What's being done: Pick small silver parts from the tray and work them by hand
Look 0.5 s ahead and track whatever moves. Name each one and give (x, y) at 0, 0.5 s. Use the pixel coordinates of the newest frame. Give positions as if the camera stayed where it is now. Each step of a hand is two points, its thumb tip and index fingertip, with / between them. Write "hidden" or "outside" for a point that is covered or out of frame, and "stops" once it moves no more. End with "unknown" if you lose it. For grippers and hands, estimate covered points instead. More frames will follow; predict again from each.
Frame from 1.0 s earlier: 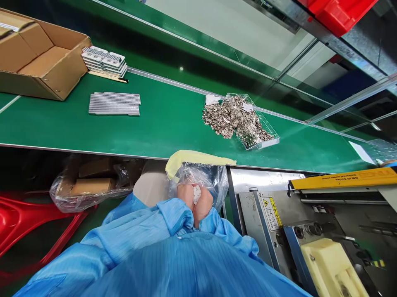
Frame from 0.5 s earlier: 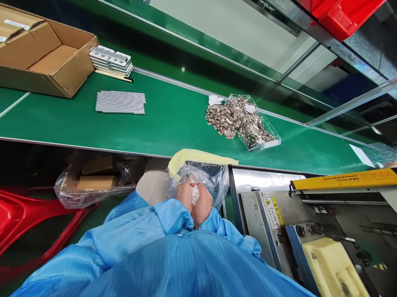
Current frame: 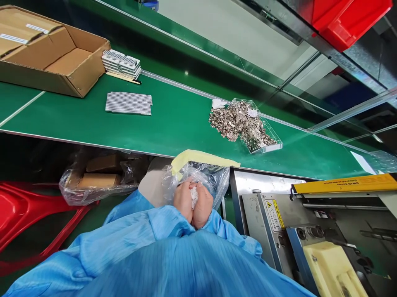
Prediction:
handful of small white plastic parts: (194, 196) (196, 204)
right hand: (199, 183)/(190, 190) (203, 191)/(191, 198)

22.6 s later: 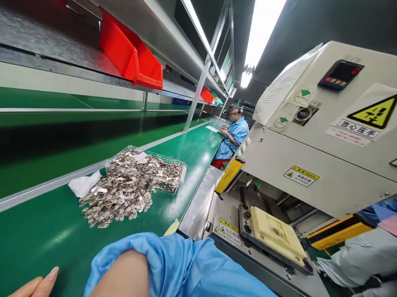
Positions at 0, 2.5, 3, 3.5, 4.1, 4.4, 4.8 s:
crumpled white cloth: (84, 184) (84, 184) (84, 184) (84, 184) (84, 184) (67, 176) (155, 183)

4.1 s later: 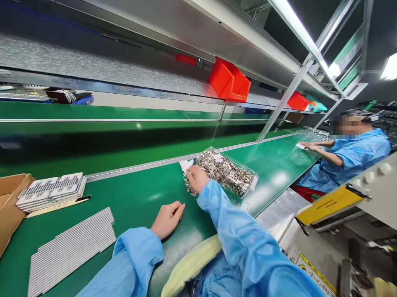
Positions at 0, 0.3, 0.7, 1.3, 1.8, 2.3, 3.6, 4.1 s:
crumpled white cloth: (186, 165) (181, 160) (229, 182) (241, 202) hidden hidden hidden hidden
left hand: (185, 206)/(179, 218) (183, 202)/(179, 213) (184, 206)/(179, 217) (187, 217)/(180, 223) (187, 216)/(180, 223) (187, 214)/(181, 222) (177, 209)/(175, 215) (142, 194)/(138, 188)
right hand: (184, 172)/(186, 172) (181, 157)/(184, 159) (238, 182)/(236, 179) (246, 206)/(246, 201) (246, 200)/(250, 184) (245, 192)/(245, 187) (216, 190)/(217, 182) (130, 185)/(136, 188)

